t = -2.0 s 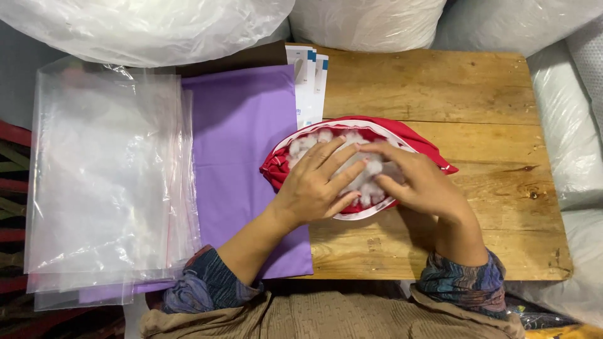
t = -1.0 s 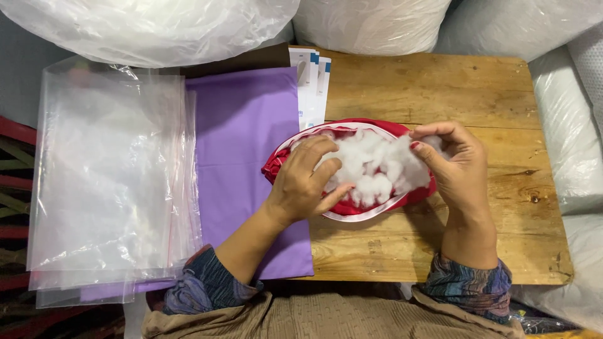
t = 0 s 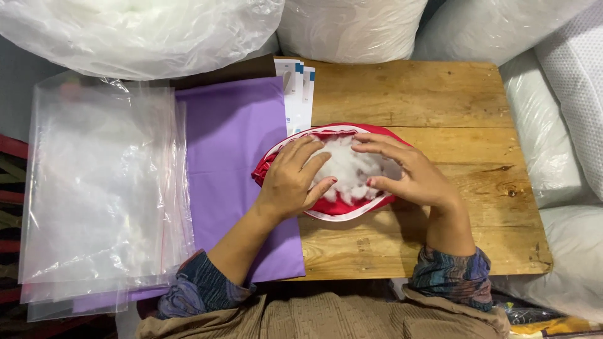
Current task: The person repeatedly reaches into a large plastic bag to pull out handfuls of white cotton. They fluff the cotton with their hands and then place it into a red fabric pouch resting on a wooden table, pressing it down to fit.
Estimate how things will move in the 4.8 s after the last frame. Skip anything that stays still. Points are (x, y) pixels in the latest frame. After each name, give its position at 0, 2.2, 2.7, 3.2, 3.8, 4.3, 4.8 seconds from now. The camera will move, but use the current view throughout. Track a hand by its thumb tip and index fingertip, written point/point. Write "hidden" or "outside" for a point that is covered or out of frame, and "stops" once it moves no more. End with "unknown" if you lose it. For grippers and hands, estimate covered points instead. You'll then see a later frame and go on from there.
white cotton clump: (347, 168) (317, 167) (317, 167) (317, 167) hidden hidden hidden
white cotton clump: hidden hidden outside (316, 138) (329, 161) (341, 161) (336, 161)
left hand: (335, 181)/(329, 156) outside outside (314, 129)/(315, 129) (322, 154)/(310, 142) (322, 160)/(322, 134) (306, 141)/(302, 124)

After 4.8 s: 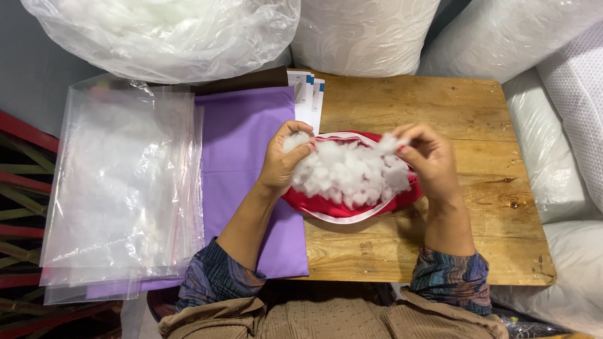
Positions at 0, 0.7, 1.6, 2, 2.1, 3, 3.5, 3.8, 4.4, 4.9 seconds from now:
white cotton clump: (341, 165) (337, 165) (322, 164) (330, 167) (336, 167) (323, 166) (321, 164) (321, 162) (347, 157) (337, 161)
left hand: (313, 145)/(310, 130) (316, 147)/(313, 130) (305, 137)/(301, 124) (312, 142)/(308, 127) (311, 142)/(307, 126) (305, 136)/(304, 125) (309, 137)/(311, 127) (322, 149)/(321, 132) (333, 163)/(330, 148) (330, 160)/(333, 152)
right hand: (396, 148)/(401, 144) (376, 145)/(376, 137) (340, 184)/(342, 154) (361, 160)/(364, 155) (382, 149)/(388, 145) (342, 181)/(340, 157) (345, 166)/(343, 161) (334, 174)/(334, 158) (369, 147)/(368, 146) (360, 153)/(361, 151)

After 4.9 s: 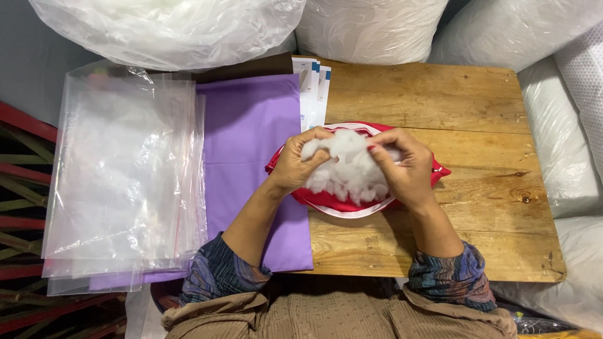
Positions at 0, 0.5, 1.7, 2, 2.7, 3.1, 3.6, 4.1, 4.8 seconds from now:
white cotton clump: (344, 153) (342, 154) (344, 154) (341, 163) (349, 155) (339, 156) (347, 155) (313, 148) (339, 151)
left hand: (336, 151)/(340, 144) (337, 154)/(337, 151) (329, 152)/(331, 144) (335, 164)/(339, 154) (320, 136)/(318, 121) (340, 156)/(338, 135) (318, 133)/(316, 119) (299, 138)/(307, 107) (333, 152)/(335, 126)
right hand: (368, 145)/(369, 142) (356, 152)/(357, 142) (382, 137)/(387, 131) (350, 163)/(348, 152) (406, 127)/(415, 105) (342, 165)/(347, 143) (380, 146)/(384, 130) (334, 181)/(327, 148) (356, 156)/(355, 152)

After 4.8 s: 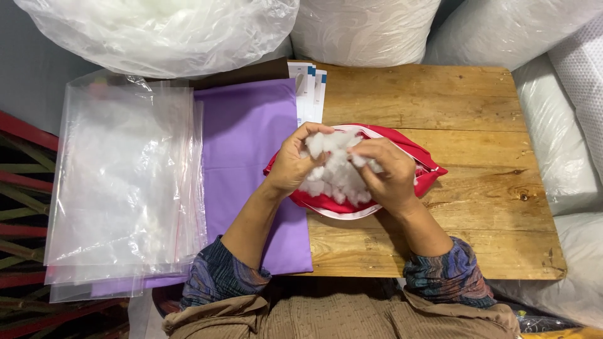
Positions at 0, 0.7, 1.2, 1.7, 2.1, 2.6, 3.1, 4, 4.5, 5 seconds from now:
white cotton clump: (334, 153) (340, 157) (337, 155) (347, 160) (337, 163) (346, 158) (348, 158) (341, 159) (344, 159) (350, 158)
left hand: (329, 154)/(330, 129) (335, 156)/(332, 131) (332, 156)/(331, 128) (333, 159)/(331, 126) (344, 171)/(341, 132) (331, 159)/(324, 119) (331, 161)/(327, 127) (337, 156)/(335, 145) (327, 153)/(324, 143) (312, 156)/(315, 121)
right hand: (351, 158)/(351, 154) (356, 152)/(354, 145) (350, 169)/(356, 132) (377, 150)/(385, 146) (339, 171)/(342, 168) (370, 160)/(384, 119) (379, 145)/(385, 139) (347, 176)/(348, 169) (361, 161)/(363, 155) (396, 153)/(402, 149)

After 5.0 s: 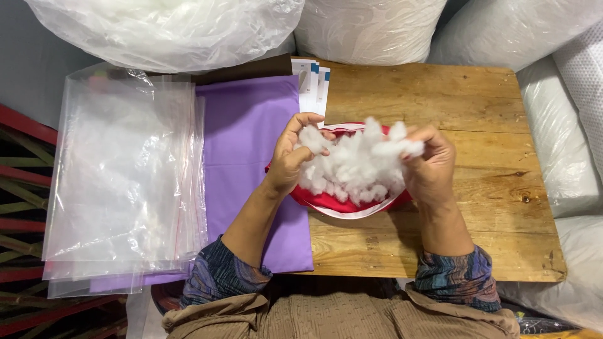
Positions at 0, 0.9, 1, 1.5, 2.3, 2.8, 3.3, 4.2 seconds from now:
left hand: (315, 154)/(319, 118) (329, 157)/(338, 129) (330, 151)/(334, 125) (336, 149)/(330, 141) (338, 159)/(340, 146) (332, 150)/(332, 135) (323, 137)/(323, 130) (335, 150)/(322, 146)
right hand: (401, 152)/(407, 148) (368, 150)/(368, 142) (374, 146)/(375, 140) (359, 154)/(364, 149) (376, 150)/(390, 146) (362, 172)/(376, 120) (394, 151)/(407, 139) (360, 170)/(368, 163)

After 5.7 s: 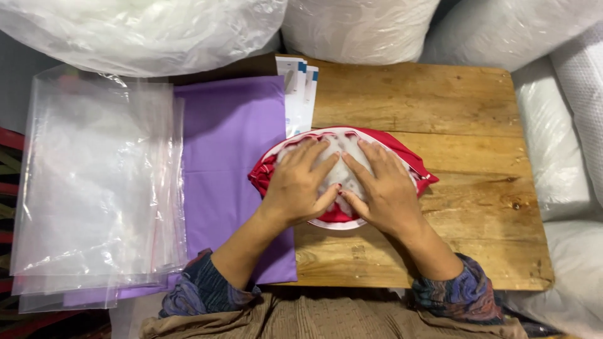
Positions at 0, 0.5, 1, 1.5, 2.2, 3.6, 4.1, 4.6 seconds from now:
white cotton clump: (339, 169) (339, 177) (338, 175) (347, 170) (345, 175) (257, 181) stops
left hand: (338, 189)/(337, 155) (333, 187)/(337, 153) (330, 186)/(335, 155) (357, 206)/(367, 176) (337, 184)/(339, 155) outside outside outside
right hand: (343, 191)/(344, 153) (341, 184)/(339, 151) (341, 181)/(343, 148) (394, 184)/(390, 166) (356, 187)/(353, 156) outside outside outside

